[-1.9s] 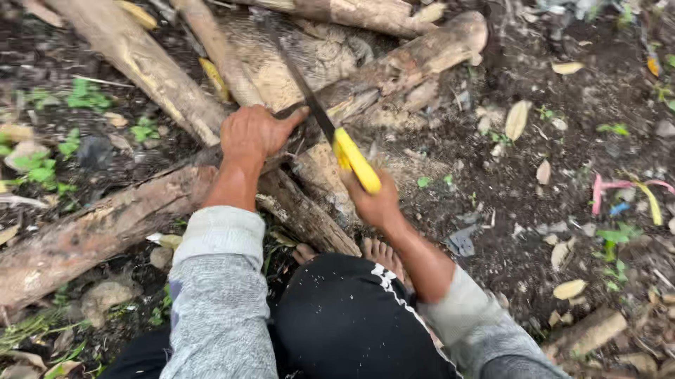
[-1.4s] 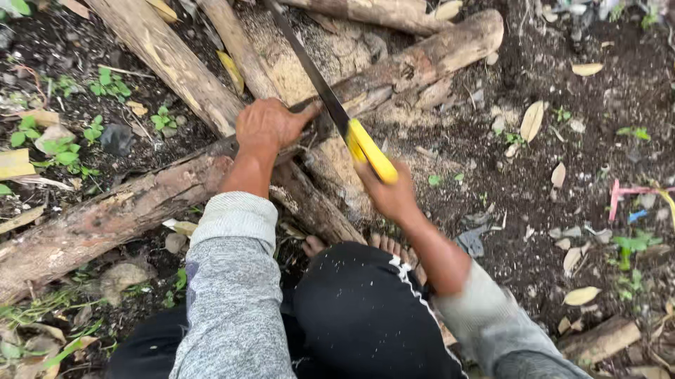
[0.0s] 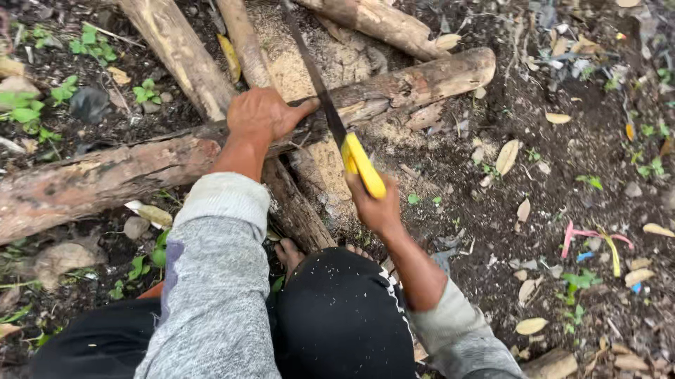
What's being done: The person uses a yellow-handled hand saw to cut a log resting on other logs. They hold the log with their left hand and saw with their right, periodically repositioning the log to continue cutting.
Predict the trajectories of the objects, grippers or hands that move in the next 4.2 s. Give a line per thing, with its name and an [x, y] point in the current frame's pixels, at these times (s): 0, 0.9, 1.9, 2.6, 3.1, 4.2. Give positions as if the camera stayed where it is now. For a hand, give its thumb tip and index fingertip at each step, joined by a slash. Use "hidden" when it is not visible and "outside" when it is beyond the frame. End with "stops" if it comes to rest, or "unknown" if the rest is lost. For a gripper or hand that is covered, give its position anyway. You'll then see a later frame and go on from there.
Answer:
yellow-handled hand saw: [332, 116] [335, 109] [327, 111] [377, 238] [369, 227] [327, 112]
long thick log with patchy bark: [206, 151] [210, 170] [194, 159] [178, 166] [173, 172] [194, 164]
left hand: [323, 101]/[275, 126] [325, 163]/[282, 110] [316, 117]/[275, 114] [313, 117]/[279, 105] [309, 117]/[275, 106] [315, 126]/[276, 130]
right hand: [350, 181]/[357, 192] [367, 178]/[373, 186] [355, 186]/[360, 195] [374, 258]/[374, 244] [369, 241]/[374, 236] [355, 182]/[360, 190]

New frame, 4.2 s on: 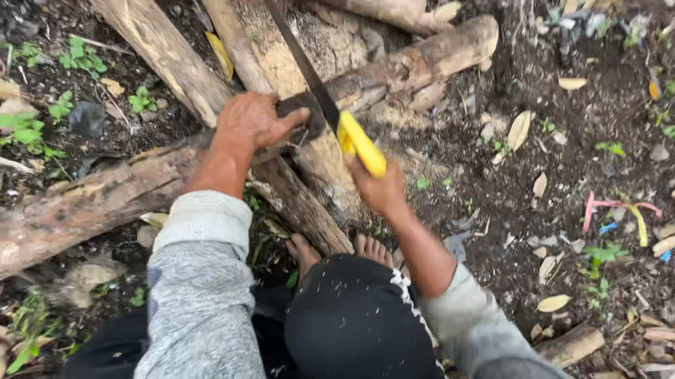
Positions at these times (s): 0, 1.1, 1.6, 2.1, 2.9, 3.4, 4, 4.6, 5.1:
yellow-handled hand saw: [323, 100] [385, 206] [389, 216] [351, 168] [379, 232] [391, 243] [383, 220] [332, 129] [334, 132]
long thick log with patchy bark: [195, 166] [194, 167] [193, 161] [214, 200] [207, 200] [208, 192] stops
left hand: [313, 115]/[274, 123] [317, 146]/[282, 95] [308, 164]/[281, 95] [287, 193]/[285, 141] [299, 193]/[285, 131] [302, 189]/[279, 131] [302, 188]/[276, 129] [300, 192]/[277, 128] [301, 190]/[276, 133]
right hand: [358, 169]/[365, 178] [393, 238]/[392, 224] [406, 261]/[403, 254] [366, 223]/[370, 214] [390, 277]/[391, 271] [401, 286]/[400, 280] [402, 261]/[405, 254] [358, 197]/[369, 208] [361, 203]/[367, 210]

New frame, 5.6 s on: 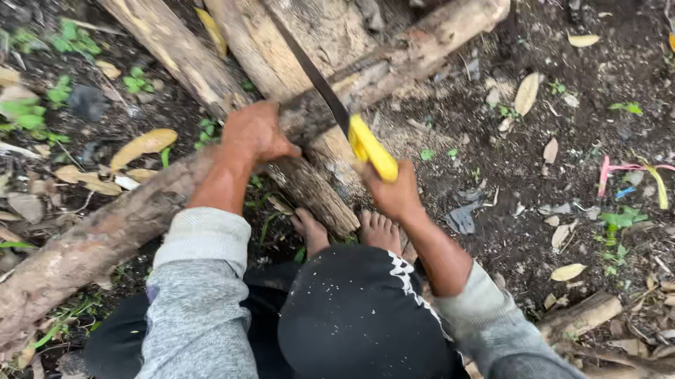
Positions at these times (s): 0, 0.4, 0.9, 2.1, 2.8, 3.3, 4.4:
yellow-handled hand saw: [332, 101] [341, 115] [336, 108] [329, 88] [352, 130] [358, 134] [403, 194]
long thick log with patchy bark: [198, 174] [209, 175] [200, 178] [217, 162] [210, 158] [206, 164] [201, 161]
left hand: [301, 162]/[277, 101] [305, 161]/[274, 109] [301, 160]/[275, 102] [302, 149]/[271, 92] stops
right hand: [363, 173]/[371, 186] [373, 186]/[382, 192] [370, 184]/[379, 188] [351, 132]/[359, 134] [383, 184]/[404, 182] [386, 193]/[389, 201] [428, 243]/[425, 241]

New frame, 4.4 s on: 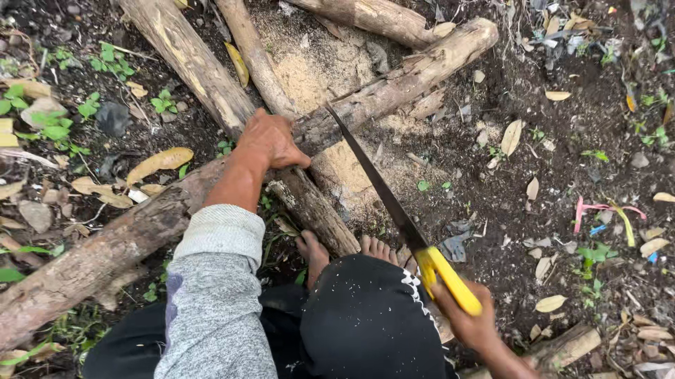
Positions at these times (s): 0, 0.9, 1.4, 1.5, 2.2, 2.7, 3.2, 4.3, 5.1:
yellow-handled hand saw: [404, 223] [363, 166] [345, 130] [381, 196] [336, 113] [335, 111] [345, 132] [357, 147] [370, 167]
long thick log with patchy bark: [213, 181] [211, 177] [209, 174] [207, 177] [207, 173] [201, 173] [192, 171] [203, 170] [203, 170]
left hand: [309, 172]/[286, 141] [307, 164]/[278, 126] [305, 159]/[273, 124] [303, 159]/[274, 132] [308, 156]/[274, 129] [303, 156]/[272, 136] [298, 146]/[273, 131] [310, 132]/[265, 139] [312, 130]/[263, 139]
right hand: [427, 270]/[424, 268] [383, 224]/[387, 231] [370, 191]/[378, 198] [403, 251]/[401, 248] [361, 175]/[375, 188] [360, 178]/[371, 191] [367, 194]/[379, 204] [390, 224]/[398, 234] [392, 223]/[396, 229]

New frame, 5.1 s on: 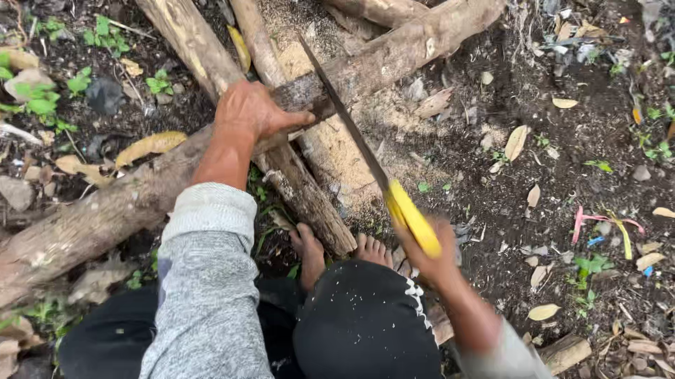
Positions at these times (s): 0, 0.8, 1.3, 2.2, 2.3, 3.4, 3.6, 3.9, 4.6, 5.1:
yellow-handled hand saw: [372, 163] [357, 145] [373, 176] [557, 224] [525, 236] [493, 238] [494, 248] [504, 186] [356, 130] [354, 141]
long thick log with patchy bark: [198, 156] [191, 160] [203, 163] [210, 160] [216, 157] [195, 158] [198, 160] [210, 157] [214, 158] [216, 157]
left hand: [314, 121]/[263, 128] [310, 120]/[258, 121] [314, 133]/[259, 124] [312, 129]/[264, 88] [314, 135]/[278, 89] [284, 151]/[266, 89] [287, 152]/[268, 96] [297, 148]/[276, 89] [323, 109]/[275, 115] [323, 111]/[279, 121]
right hand: [392, 221]/[395, 229] [374, 205]/[379, 211] [387, 227]/[390, 237] [534, 304]/[530, 297] [515, 287]/[516, 290] [480, 282]/[486, 287] [480, 288]/[491, 292] [484, 253]/[490, 246] [380, 205]/[388, 197] [377, 213]/[386, 209]

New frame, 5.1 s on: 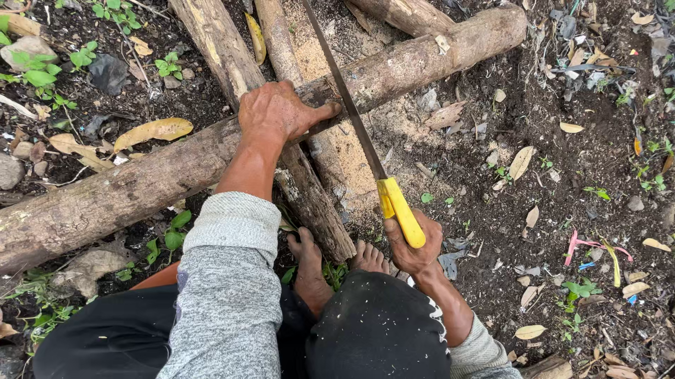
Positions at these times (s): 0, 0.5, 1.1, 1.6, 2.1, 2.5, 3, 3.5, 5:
yellow-handled hand saw: [367, 145] [366, 146] [384, 188] [379, 179] [367, 146] [378, 193] [375, 162] [353, 117] [368, 164]
long thick log with patchy bark: [221, 147] [224, 148] [222, 149] [222, 147] [225, 146] [229, 150] [230, 147] [213, 142] [194, 144]
left hand: [337, 111]/[289, 117] [337, 109]/[290, 126] [340, 108]/[289, 117] [308, 143]/[294, 90] [320, 144]/[295, 86] [321, 144]/[296, 85] [308, 134]/[295, 87] [311, 134]/[290, 96] [311, 125]/[283, 110]
right hand: [384, 221]/[392, 217] [391, 226]/[394, 228] [398, 228]/[396, 226] [390, 228]/[395, 216] [388, 218]/[388, 208] [393, 248]/[396, 246] [393, 223]/[391, 219] [376, 195]/[380, 198] [379, 212]/[379, 218]

